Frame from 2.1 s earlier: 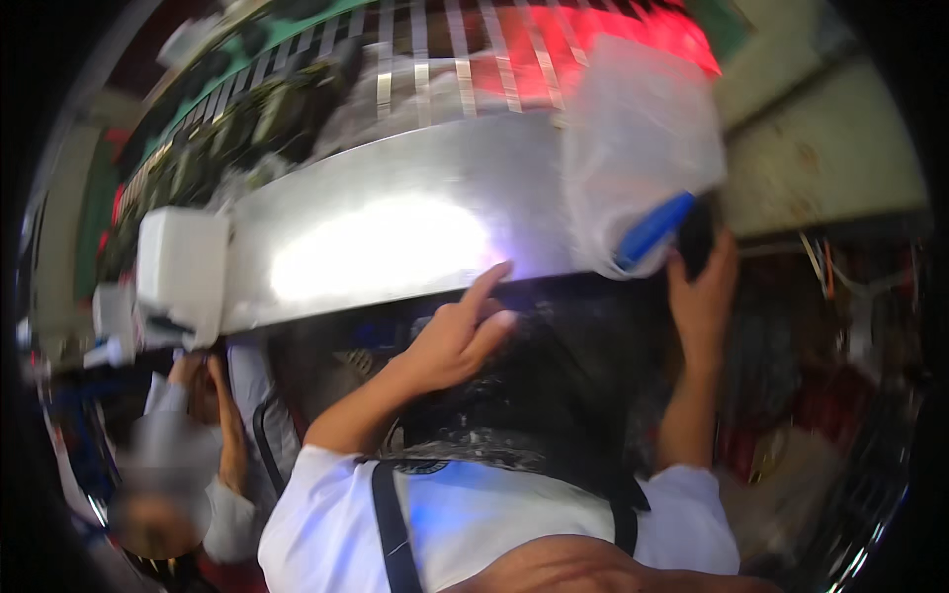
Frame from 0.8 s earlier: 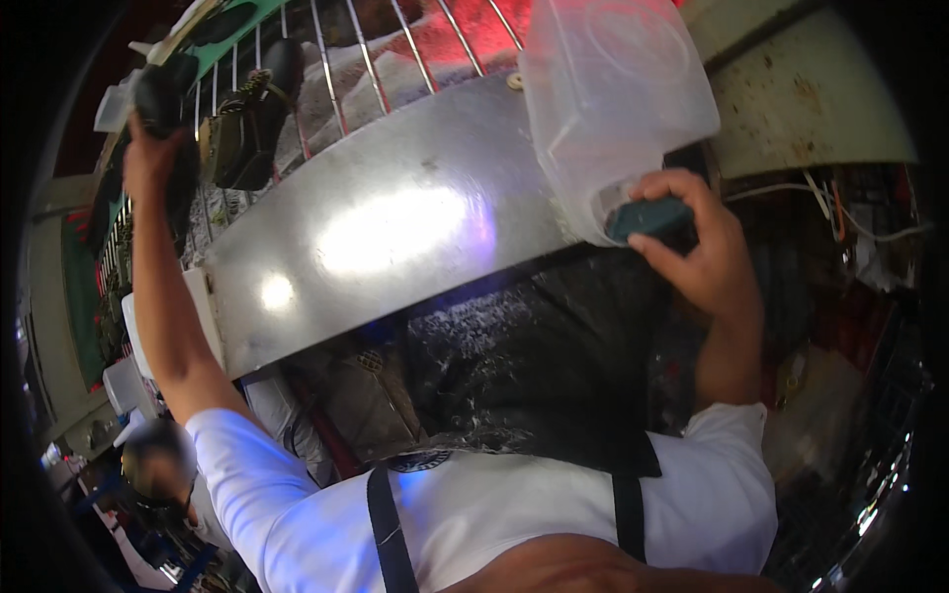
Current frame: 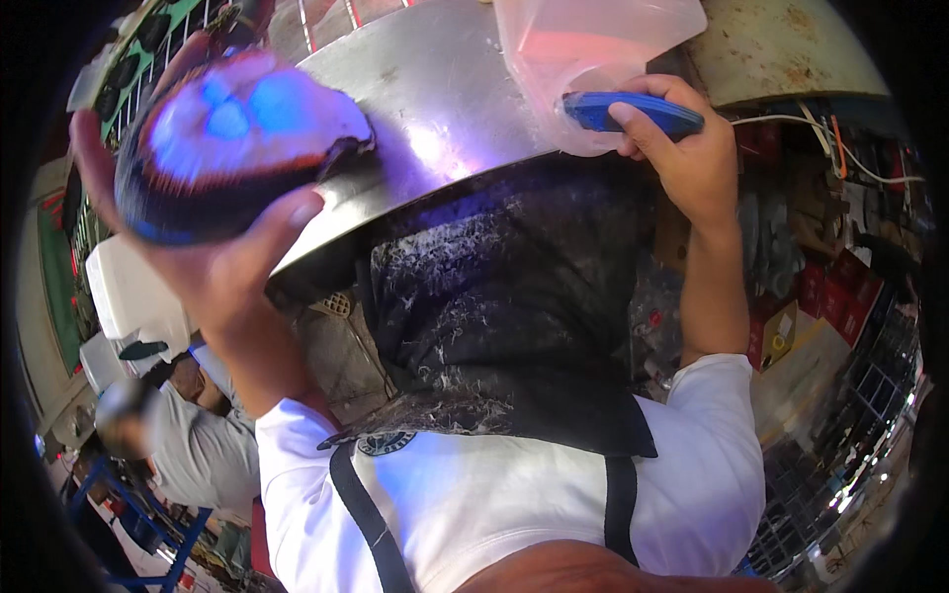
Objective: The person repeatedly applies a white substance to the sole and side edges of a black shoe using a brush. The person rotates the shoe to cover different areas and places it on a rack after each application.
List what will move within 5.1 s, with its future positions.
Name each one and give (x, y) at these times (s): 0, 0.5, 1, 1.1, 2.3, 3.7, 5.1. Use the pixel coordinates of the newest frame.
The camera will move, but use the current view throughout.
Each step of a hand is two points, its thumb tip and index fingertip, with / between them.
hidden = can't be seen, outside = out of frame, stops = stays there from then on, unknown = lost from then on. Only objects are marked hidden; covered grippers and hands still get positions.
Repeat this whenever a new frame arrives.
black leather shoe with yellow stitching: (237, 148) (220, 160) (253, 148) (273, 169) (358, 238) (395, 236) (412, 231)
blue-green glue brush: (632, 114) (631, 119) (632, 124) (638, 127) (636, 121) (504, 275) (542, 176)
left hand: (318, 196)/(119, 94) (299, 179)/(247, 141) (346, 155)/(300, 80) (321, 141)/(274, 65) (243, 255)/(301, 153) (385, 291)/(373, 278) (406, 283)/(412, 297)
right hand: (622, 104)/(625, 93) (619, 120)/(620, 96) (630, 124)/(624, 103) (642, 119)/(633, 109) (636, 128)/(626, 98) (520, 290)/(495, 242) (519, 183)/(526, 156)

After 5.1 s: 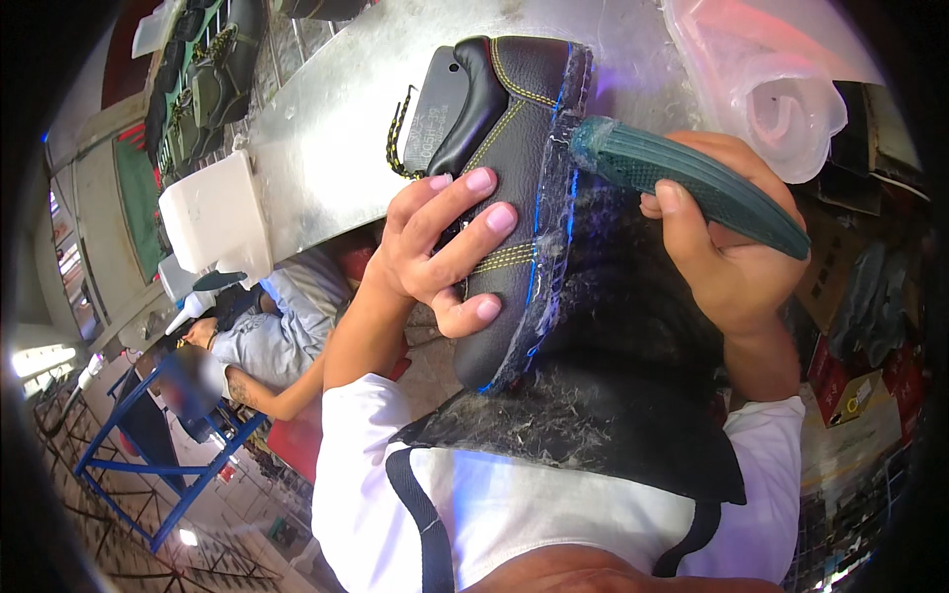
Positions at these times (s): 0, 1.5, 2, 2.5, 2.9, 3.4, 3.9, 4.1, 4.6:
black leather shoe with yellow stitching: (516, 205) (489, 206) (491, 208) (481, 216) (480, 227) (508, 232) (551, 237) (555, 239) (582, 219)
blue-green glue brush: (682, 178) (648, 218) (664, 146) (644, 251) (636, 316) (642, 406) (758, 288) (748, 368) (740, 487)
left hand: (499, 272)/(499, 305) (478, 265)/(479, 282) (477, 259)/(480, 282) (479, 258)/(483, 270) (485, 236)/(483, 256) (496, 206)/(502, 219) (514, 182)/(521, 158) (516, 185)/(531, 150) (538, 170)/(552, 96)
right hand: (655, 189)/(671, 156) (649, 240)/(640, 206) (652, 154)/(643, 113) (641, 270)/(631, 243) (630, 336)/(621, 292) (626, 405)/(640, 367) (761, 320)/(754, 242) (747, 396)/(740, 328) (711, 508)/(756, 443)

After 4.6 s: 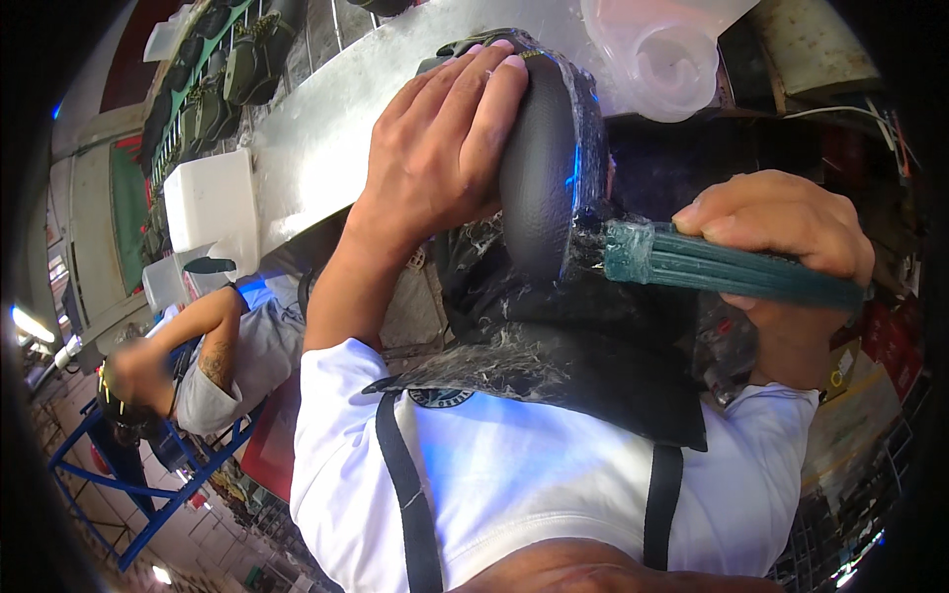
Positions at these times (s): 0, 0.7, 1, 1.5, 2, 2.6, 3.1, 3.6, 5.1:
black leather shoe with yellow stitching: (546, 148) (540, 73) (516, 34) (483, 12) (462, 29) (431, 30) (407, 35) (473, 88) (469, 126)
blue-green glue brush: (724, 267) (790, 143) (746, 85) (672, 41) (627, 65) (711, 97) (712, 96) (643, 26) (649, 135)
left hand: (512, 125)/(520, 58) (509, 150)/outside (503, 121)/outside (508, 64)/outside (487, 53)/outside (465, 81)/outside (439, 103)/(358, 2) (425, 69)/outside (438, 114)/outside
right hand: (710, 296)/(715, 226) (805, 175)/(794, 106) (774, 127)/(741, 48) (694, 71)/(656, 12) (633, 83)/(602, 46) (704, 91)/(709, 83) (727, 84)/(719, 85) (701, 49)/(649, 30) (654, 163)/(651, 92)

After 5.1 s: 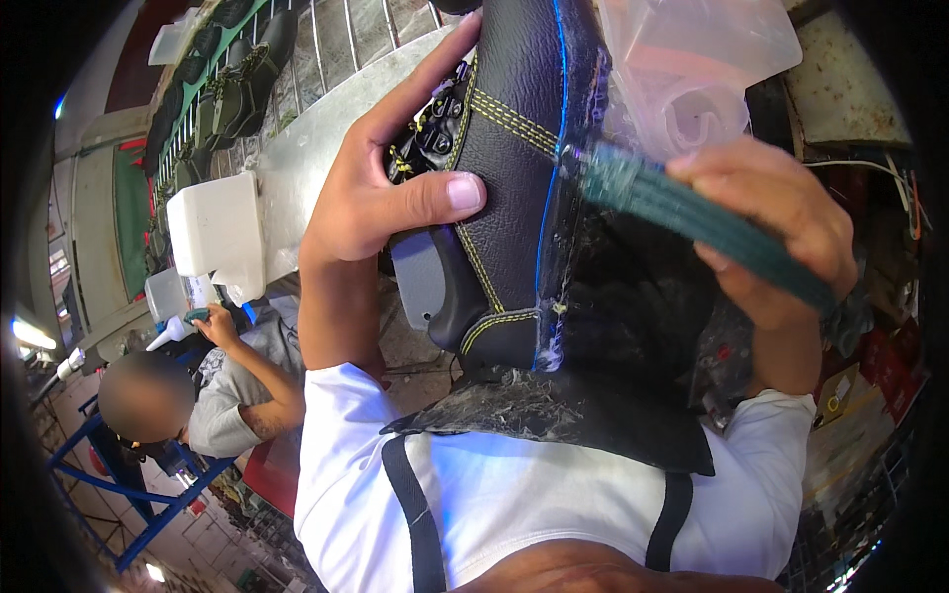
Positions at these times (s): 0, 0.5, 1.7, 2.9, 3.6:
black leather shoe with yellow stitching: (512, 185) (497, 182) (498, 194) (483, 142) (480, 192)
blue-green glue brush: (700, 219) (711, 178) (711, 279) (798, 82) (771, 99)
left hand: (489, 181)/(461, 27) (471, 161)/(463, 31) (466, 99)/(459, 22) (411, 122)/(463, 111) (488, 222)/(535, 236)
right hand: (700, 248)/(707, 175) (703, 198)/(702, 136) (714, 315)/(701, 248) (832, 151)/(800, 89) (793, 124)/(773, 80)

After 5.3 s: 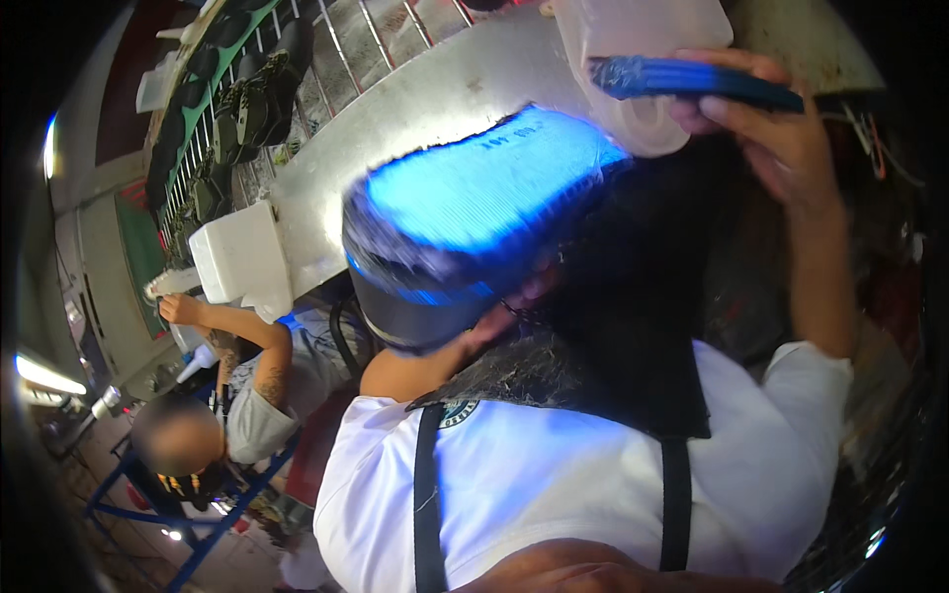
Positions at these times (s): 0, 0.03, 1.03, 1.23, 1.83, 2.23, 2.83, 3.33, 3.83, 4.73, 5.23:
black leather shoe with yellow stitching: (467, 225) (500, 218) (439, 155) (438, 167) (453, 178) (461, 176) (462, 169) (460, 163) (337, 78) (349, 117) (305, 85)
blue-green glue brush: (691, 82) (699, 66) outside (600, 65) (630, 201) (621, 157) (631, 181) (658, 185) (757, 84) (732, 101) (735, 64)
left hand: (459, 187)/(521, 169) (453, 178)/(511, 158) (402, 172)/(385, 51) (389, 166)/(373, 55) (402, 138)/(389, 41) (409, 131)/(396, 43) (409, 120)/(396, 39) (403, 105)/(394, 51) (351, 130)/(326, 71) (351, 158)/(350, 160) (325, 113)/(261, 127)
right hand: (722, 90)/(692, 62) (733, 77)/(702, 60) (629, 21)/outside (632, 90)/(592, 36) (648, 221)/(613, 178) (627, 181)/(598, 138) (645, 211)/(615, 162) (701, 204)/(649, 167) (793, 106)/(764, 68) (770, 120)/(741, 96) (775, 83)/(746, 68)

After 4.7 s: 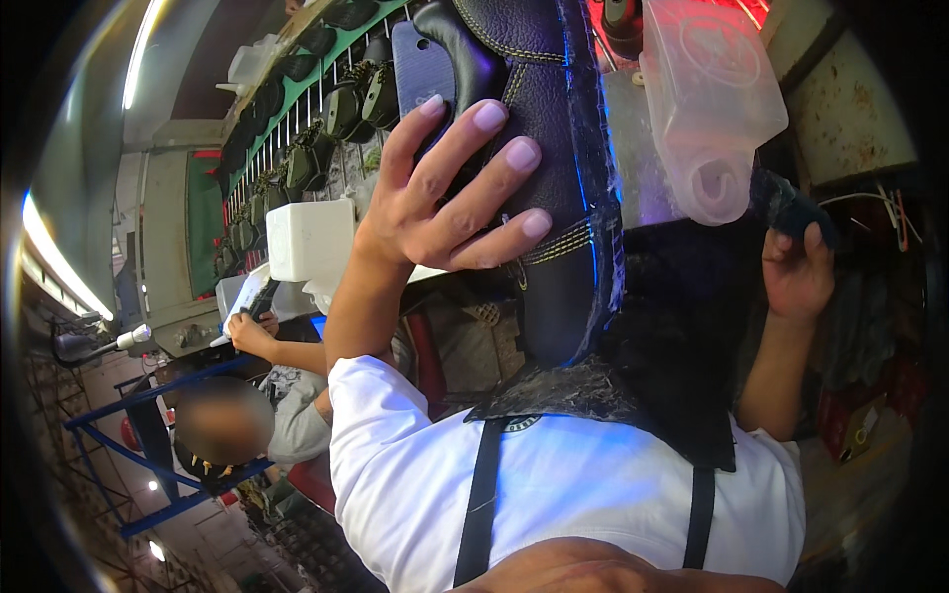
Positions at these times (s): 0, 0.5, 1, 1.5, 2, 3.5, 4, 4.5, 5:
black leather shoe with yellow stitching: (541, 170) (518, 130) (580, 201) (587, 211) (594, 209) (590, 212) (586, 198) (600, 186) (596, 198)
blue-green glue brush: (792, 209) (799, 179) (747, 200) (710, 158) (745, 225) (741, 277) (763, 201) (772, 197) (766, 206)
left hand: (520, 201)/(554, 211) (510, 156)/(503, 158) (556, 181)/(578, 184) (561, 188)/(588, 199) (568, 211)/(605, 234) (563, 217)/(601, 234) (560, 159)/(528, 94) (537, 162)/(544, 104) (527, 174)/(535, 110)
right hand: (817, 228)/(799, 206) (826, 198)/(807, 182) (780, 209)/(749, 177) (738, 183)/(707, 136) (748, 261)/(735, 194) (747, 297)/(746, 235) (786, 210)/(761, 187) stops

